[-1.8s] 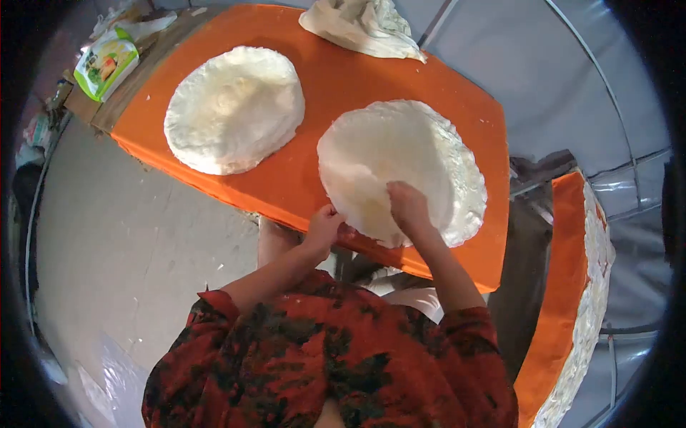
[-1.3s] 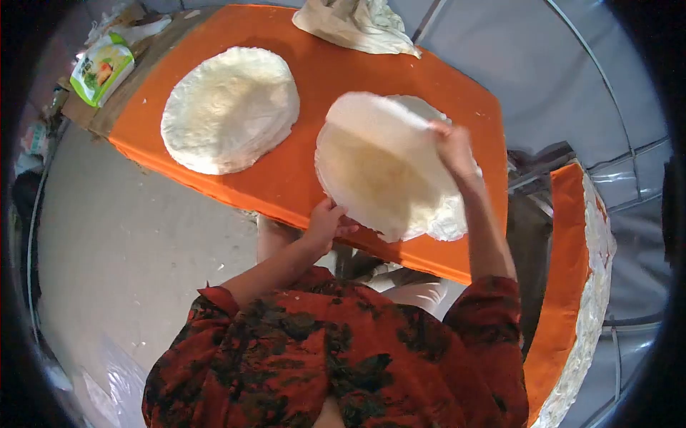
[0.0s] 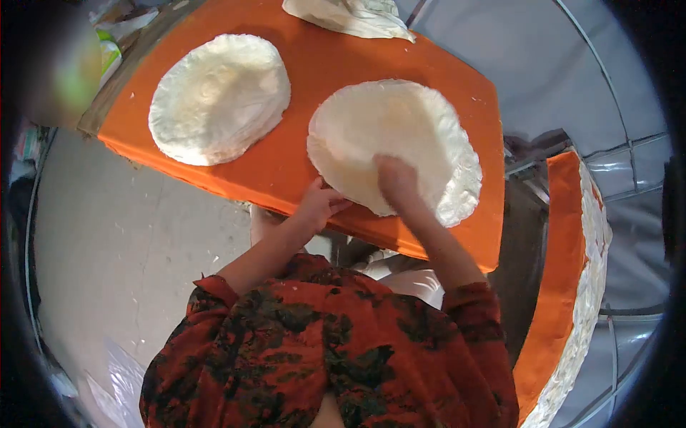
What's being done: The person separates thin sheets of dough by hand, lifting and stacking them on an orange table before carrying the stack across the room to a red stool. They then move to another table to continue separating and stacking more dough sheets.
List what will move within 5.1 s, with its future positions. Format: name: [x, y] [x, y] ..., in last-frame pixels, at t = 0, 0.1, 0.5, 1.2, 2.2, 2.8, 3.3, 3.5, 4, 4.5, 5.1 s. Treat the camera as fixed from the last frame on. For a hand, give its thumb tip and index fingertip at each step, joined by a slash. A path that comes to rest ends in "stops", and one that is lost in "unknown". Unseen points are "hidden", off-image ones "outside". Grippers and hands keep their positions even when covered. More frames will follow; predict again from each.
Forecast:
thin round dough sheets: [381, 141] [377, 148] [370, 148] [424, 87] [373, 155] [387, 110] [368, 163] [366, 163] [366, 162] [379, 158] [202, 58]
left hand: [341, 191]/[339, 177] [342, 195]/[340, 178] [342, 188]/[344, 181] [344, 186]/[344, 180] [345, 188]/[350, 185] [326, 161]/[338, 161] [323, 170]/[327, 169] [329, 171]/[328, 169] [307, 154]/[329, 153] [323, 146]/[328, 140] [130, 76]/[140, 72]
right hand: [386, 168]/[381, 164] [373, 181]/[370, 179] [352, 183]/[355, 175] [456, 62]/[456, 61] [343, 206]/[353, 192] [416, 94]/[413, 89] [436, 160]/[430, 163] [430, 171]/[429, 174] [423, 171]/[441, 164] [444, 162]/[446, 154] [274, 55]/[279, 50]

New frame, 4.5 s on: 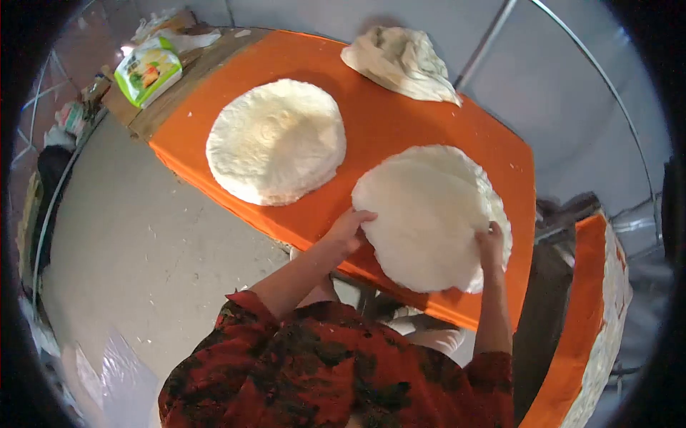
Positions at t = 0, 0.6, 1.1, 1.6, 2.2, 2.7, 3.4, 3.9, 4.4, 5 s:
thin round dough sheets: [420, 223] [268, 101] [276, 143] stops
thin round dough sheets: hidden [444, 212] [444, 212] [444, 212] [444, 212] [444, 212] [452, 201] [455, 185] [512, 107] [442, 199]
left hand: [373, 208]/[378, 203] [198, 103]/[207, 100] [214, 151]/[204, 139] [313, 104]/[301, 85] [340, 107]/[337, 89] [389, 225]/[382, 212] [420, 231]/[405, 225] [409, 238]/[407, 236] [407, 237]/[403, 234] [413, 243]/[410, 239]
right hand: [479, 232]/[481, 224] [338, 115]/[342, 109] [333, 143]/[339, 138] [273, 190]/[278, 161] [397, 236]/[408, 219] [411, 246]/[421, 226] [440, 204]/[440, 202] [483, 187]/[485, 184] [557, 83]/[558, 83] [449, 242]/[447, 233]

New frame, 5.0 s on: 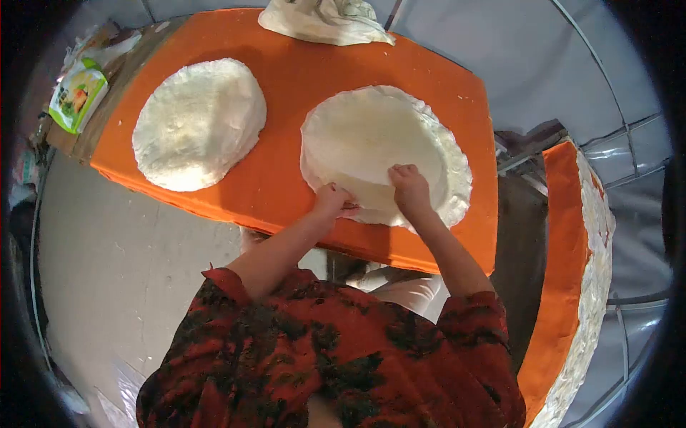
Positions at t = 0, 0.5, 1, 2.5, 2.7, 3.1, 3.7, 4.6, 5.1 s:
thin round dough sheets: [381, 141] [379, 152] [387, 97] [414, 97] [443, 56] [381, 145] [420, 82] [372, 142] [371, 143]
left hand: [353, 194]/[350, 190] [353, 181]/[357, 179] [329, 182]/[328, 180] [361, 199]/[349, 186] [356, 194]/[352, 187] [353, 194]/[357, 188] [341, 187]/[338, 180] [303, 165]/[297, 160] [357, 199]/[360, 180]
right hand: [394, 186]/[390, 176] [384, 203]/[382, 185] [410, 150]/[406, 144] [451, 90]/[451, 85] [464, 57]/[462, 57] [387, 187]/[387, 185] [457, 85]/[452, 80] [381, 163]/[379, 162] [379, 157]/[384, 153]

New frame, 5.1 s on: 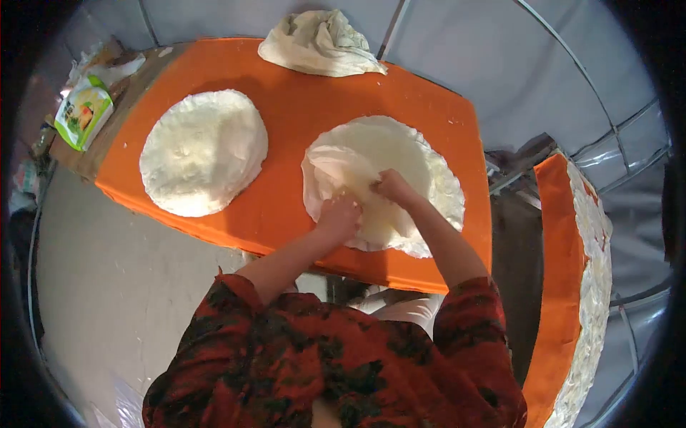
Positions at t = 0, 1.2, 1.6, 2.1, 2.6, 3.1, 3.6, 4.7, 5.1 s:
thin round dough sheets: [367, 171] [417, 122] [455, 177] [477, 215] [476, 242] [461, 216] [386, 184] [376, 188] [386, 161]
left hand: [355, 225]/[357, 207] [337, 199]/[330, 184] [384, 163]/[370, 132] [417, 212]/[415, 174] [416, 220]/[414, 201] [411, 158]/[406, 151] [325, 174]/[321, 157] [321, 192]/[314, 184] [316, 202]/[314, 196]
right hand: [374, 184]/[379, 180] [437, 122]/[439, 121] [509, 144]/[508, 144] [523, 215]/[517, 207] [524, 241]/[524, 235] [514, 199]/[510, 196] [390, 221]/[385, 210] [355, 228]/[360, 209] [382, 183]/[376, 172]

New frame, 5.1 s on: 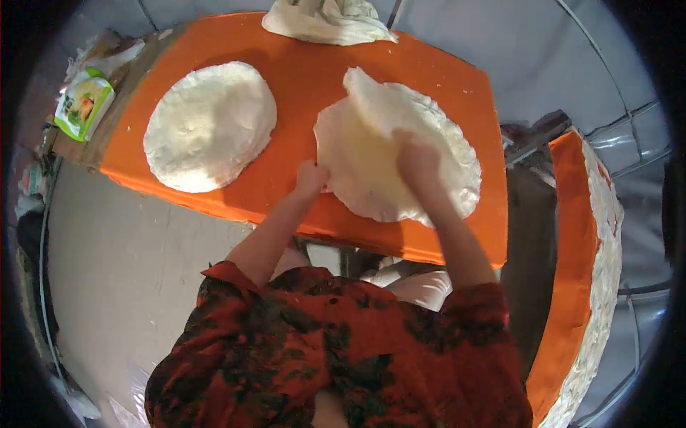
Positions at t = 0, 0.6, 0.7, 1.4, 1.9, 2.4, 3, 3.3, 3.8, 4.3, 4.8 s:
thin round dough sheets: [402, 126] [378, 155] [378, 154] [417, 68] [365, 164] [372, 162] [195, 64] [201, 126] [210, 122] stops
left hand: [329, 170]/[327, 165] [331, 173]/[334, 169] [332, 172]/[335, 167] [324, 162]/[339, 165] [312, 181]/[312, 175] [315, 159]/[321, 156] [125, 98]/[131, 88] [156, 160]/[153, 154] [169, 157]/[159, 141] [351, 174]/[349, 165] [384, 153]/[377, 155]
right hand: [399, 150]/[392, 138] [340, 187]/[353, 186] [338, 189]/[348, 184] [448, 28]/[440, 15] [433, 165]/[428, 169] [428, 178]/[431, 171] [277, 27]/[284, 19] [261, 97]/[262, 91] [248, 111]/[263, 88] [403, 210]/[417, 188] [399, 200]/[415, 186]

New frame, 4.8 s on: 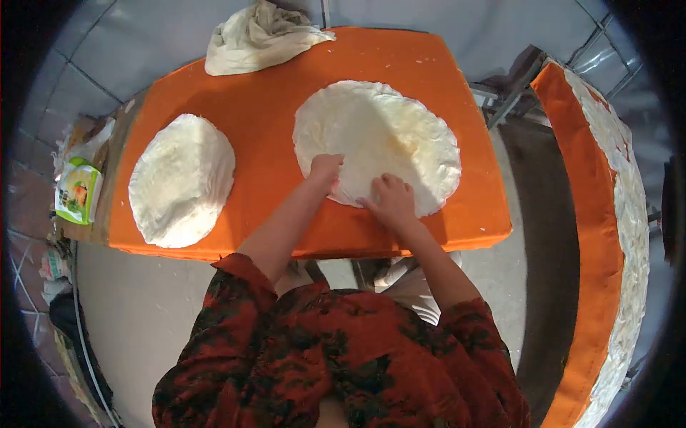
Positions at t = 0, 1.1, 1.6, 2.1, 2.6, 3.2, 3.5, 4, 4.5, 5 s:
thin round dough sheets: [377, 147] [382, 150] [475, 68] [488, 24] [403, 146] [408, 100] [364, 129] [361, 140] [374, 100] [365, 110]
left hand: [339, 158]/[334, 162] [355, 172]/[354, 162] [352, 177]/[349, 164] [352, 175]/[350, 164] [354, 178]/[356, 168] [310, 177]/[302, 177] [320, 178]/[319, 175] [322, 178]/[321, 169] [328, 171]/[324, 166] [312, 166]/[308, 162]
right hand: [362, 202]/[378, 181] [358, 178]/[367, 165] [485, 27]/[487, 30] outside [390, 182]/[391, 177] [420, 95]/[419, 96] [353, 166]/[351, 161] [343, 184]/[348, 173] [396, 77]/[391, 80] [357, 139]/[355, 137]

